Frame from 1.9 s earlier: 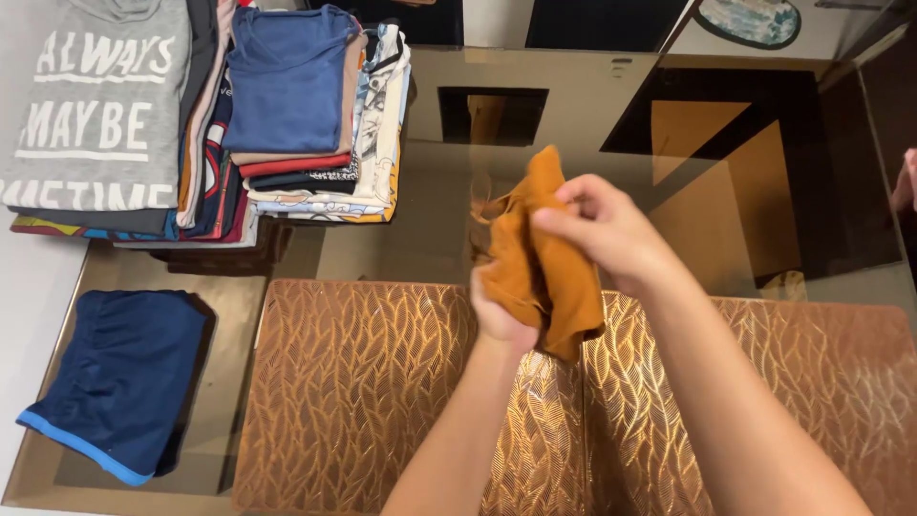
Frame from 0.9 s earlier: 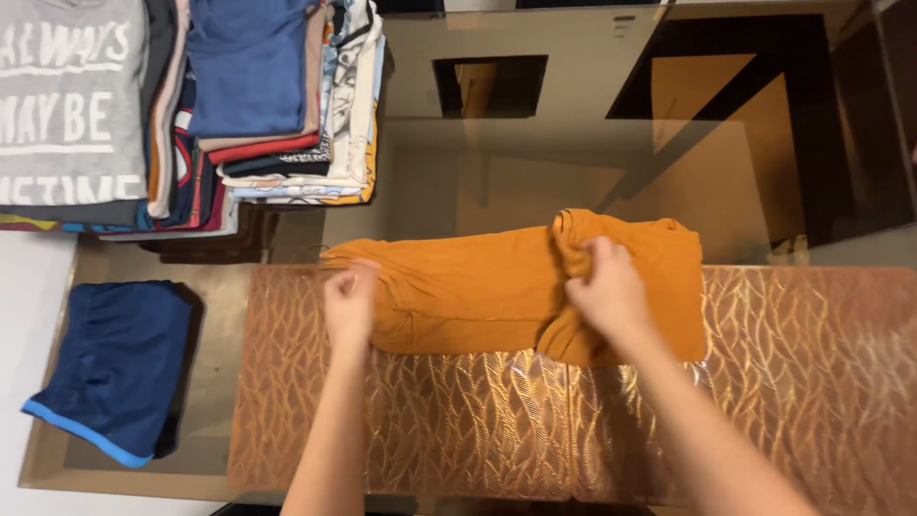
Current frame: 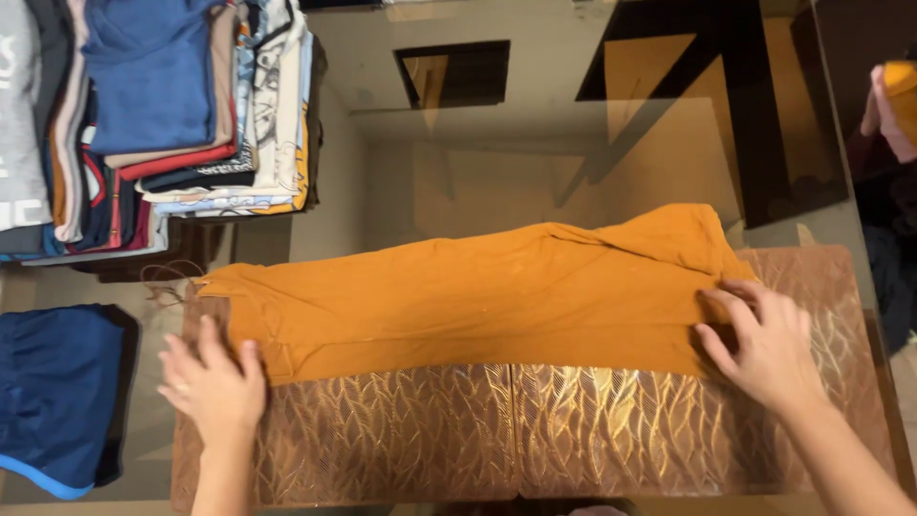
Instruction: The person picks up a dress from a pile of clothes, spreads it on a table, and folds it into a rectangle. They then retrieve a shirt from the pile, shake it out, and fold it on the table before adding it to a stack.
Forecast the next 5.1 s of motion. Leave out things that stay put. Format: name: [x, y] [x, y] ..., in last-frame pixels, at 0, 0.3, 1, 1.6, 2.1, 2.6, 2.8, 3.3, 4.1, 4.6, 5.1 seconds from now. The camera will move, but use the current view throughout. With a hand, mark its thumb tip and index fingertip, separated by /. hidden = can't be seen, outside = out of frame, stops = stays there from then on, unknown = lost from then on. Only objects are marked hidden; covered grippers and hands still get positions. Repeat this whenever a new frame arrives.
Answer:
mustard orange strappy dress: [480, 301] [483, 307] [487, 306] [462, 245] [483, 249] [477, 249] [473, 275] [469, 272] [474, 263] [485, 254] [480, 261]
left hand: [259, 345]/[219, 319] [351, 359]/[342, 330] [293, 260]/[289, 255] [293, 370]/[270, 346] [268, 350]/[257, 339] [274, 393]/[266, 382] [264, 411]/[259, 404] [397, 292]/[386, 280] [583, 262]/[573, 237] [622, 316]/[631, 286] [587, 362]/[593, 352]
right hand: [704, 328]/[712, 291] [680, 324]/[682, 296] [662, 240]/[669, 226] [669, 291]/[663, 253] [701, 205]/[704, 185] [733, 376]/[716, 342] [724, 401]/[710, 366] [698, 261]/[688, 232] [731, 205]/[728, 180] [731, 267]/[701, 269] [738, 413]/[718, 391]

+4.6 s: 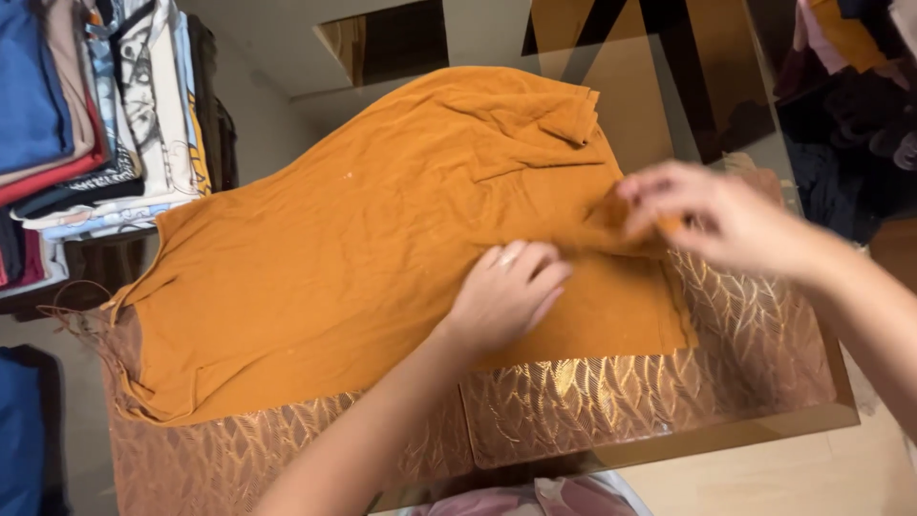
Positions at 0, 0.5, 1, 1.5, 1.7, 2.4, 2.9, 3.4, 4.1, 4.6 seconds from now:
mustard orange strappy dress: [408, 244] [413, 250] [414, 249] [408, 252] [408, 249] [421, 273] [403, 284] [412, 334] [425, 340] [398, 327]
left hand: [559, 293]/[563, 261] [529, 344]/[534, 332] [561, 319]/[555, 313] [544, 316]/[534, 314] [540, 320]/[521, 309] [221, 232]/[220, 212] [198, 257]/[179, 242] [190, 382]/[190, 366] [180, 400]/[194, 352] [462, 421]/[462, 327]
right hand: [661, 231]/[631, 237] [688, 380]/[666, 359] [679, 272]/[667, 251] [651, 300]/[648, 248] [648, 302]/[652, 252] [541, 137]/[537, 110] [594, 125]/[604, 100] [701, 346]/[679, 303] [675, 404]/[666, 378] [673, 434]/[651, 406]

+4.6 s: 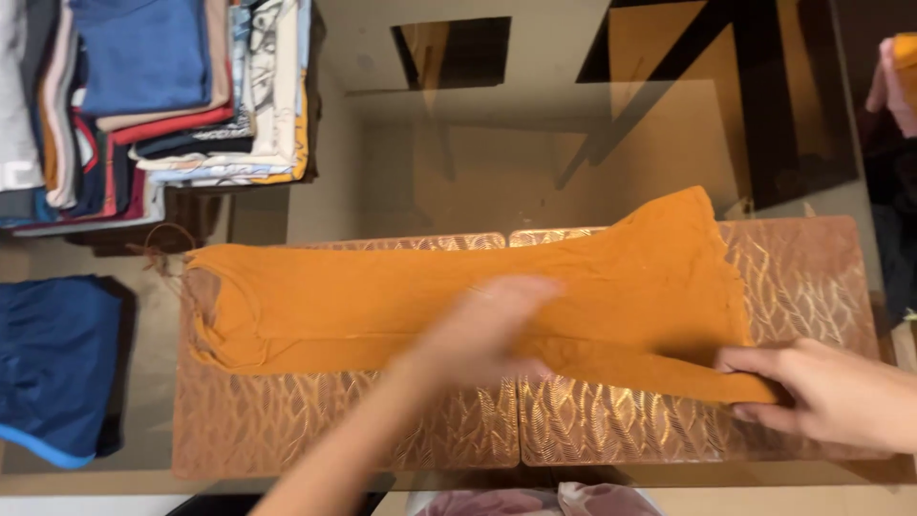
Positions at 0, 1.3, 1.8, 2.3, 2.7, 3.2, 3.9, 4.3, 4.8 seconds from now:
left hand: [544, 373]/[552, 286] [615, 258]/[624, 228] [626, 256]/[636, 237] [544, 295]/[525, 272] [513, 335]/[511, 315] [503, 297]/[495, 290] [552, 322]/[544, 278] [557, 290]/[550, 272] [551, 240]/[537, 240]
right hand: [738, 413]/[714, 389] [683, 323]/[672, 296] [691, 280]/[659, 244] [703, 223]/[712, 214] [705, 363]/[707, 346] [676, 224]/[684, 212] [733, 329]/[706, 298] [726, 283]/[696, 277] [697, 215]/[711, 225]

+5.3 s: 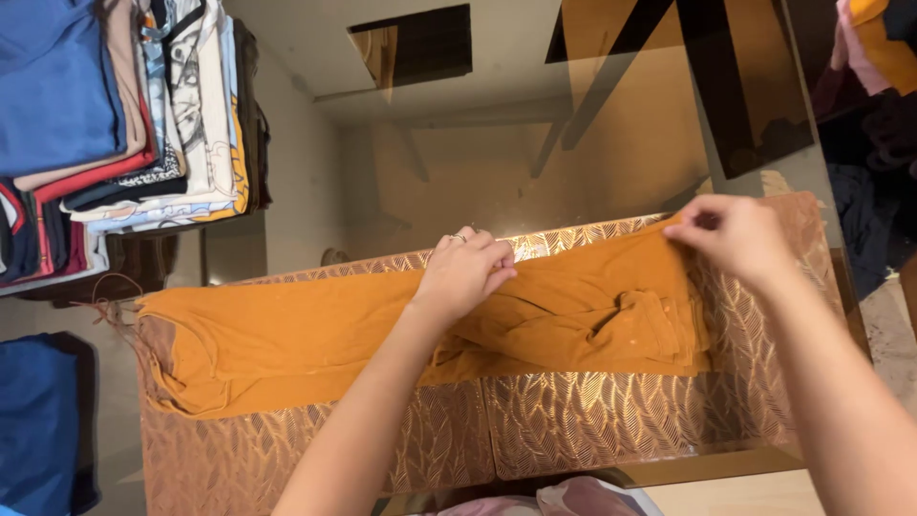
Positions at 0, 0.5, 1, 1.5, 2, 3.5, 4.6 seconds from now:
left hand: [514, 274]/[502, 263] [521, 266]/[516, 250] [521, 374]/[523, 318] [486, 309]/[475, 284] [504, 311]/[497, 276] [498, 338]/[490, 325] [501, 311]/[487, 287]
right hand: [666, 235]/[684, 234] [639, 234]/[647, 226] [672, 317]/[682, 304] [650, 268]/[651, 258] [643, 263]/[651, 240] [657, 264]/[666, 251] [672, 224]/[662, 199]

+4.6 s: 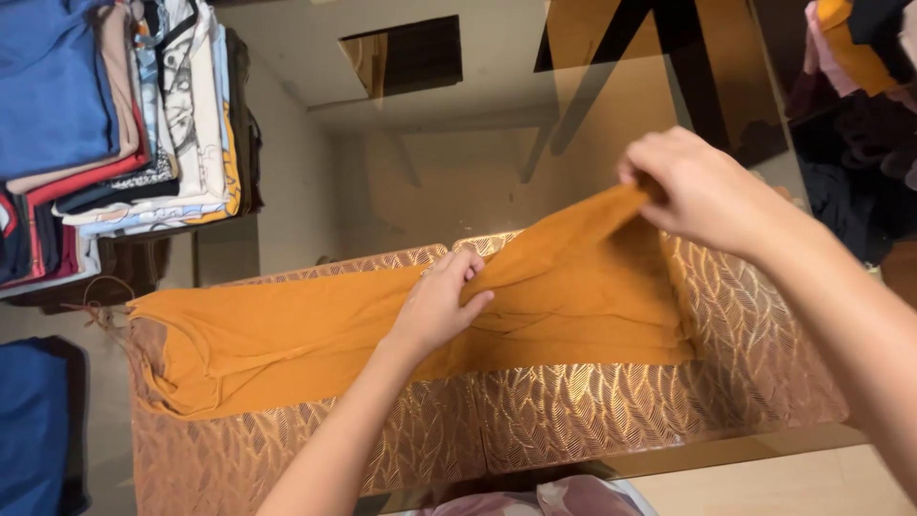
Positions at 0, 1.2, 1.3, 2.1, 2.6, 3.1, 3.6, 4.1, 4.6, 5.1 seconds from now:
mustard orange strappy dress: [415, 318] [416, 320] [421, 320] [417, 325] [409, 315] [408, 316] [358, 337] [350, 331] [318, 343] [344, 339]
left hand: [490, 297]/[476, 274] [465, 337]/[461, 329] [469, 313]/[465, 300] [484, 306]/[494, 277] [502, 270]/[497, 258] [499, 277]/[494, 256] [419, 277]/[469, 291] [378, 317]/[371, 278] [373, 355]/[340, 308] [414, 424]/[369, 331]
right hand: [650, 207]/[640, 183] [659, 278]/[671, 261] [640, 249]/[654, 229] [636, 326]/[645, 307] [653, 261]/[670, 248] [622, 268]/[679, 246] [491, 329]/[514, 260] [525, 327]/[532, 296] [444, 346]/[434, 295] [432, 314]/[469, 276]

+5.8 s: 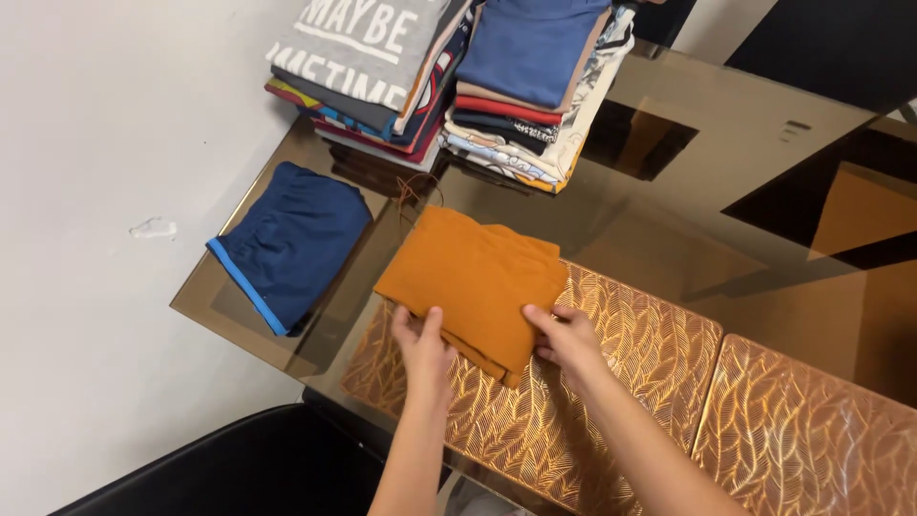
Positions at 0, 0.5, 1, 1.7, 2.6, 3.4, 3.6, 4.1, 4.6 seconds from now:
mustard orange strappy dress: [473, 287] [666, 189] [657, 300] [678, 205] [541, 62] [532, 57] [532, 57] hidden hidden
left hand: [438, 309]/[415, 298] [553, 321]/[551, 307] [584, 295]/[576, 283] [632, 190]/[624, 191] [533, 37]/[501, 27] [561, 93]/[548, 43] [567, 73]/[549, 30] [880, 413]/outside outside
right hand: [535, 307]/[541, 312] [697, 190]/[710, 152] [695, 340]/[720, 321] [713, 195]/[733, 159] [566, 80]/[587, 38] [644, 151]/[682, 111] [776, 277]/[815, 262] [890, 489]/[905, 494] outside

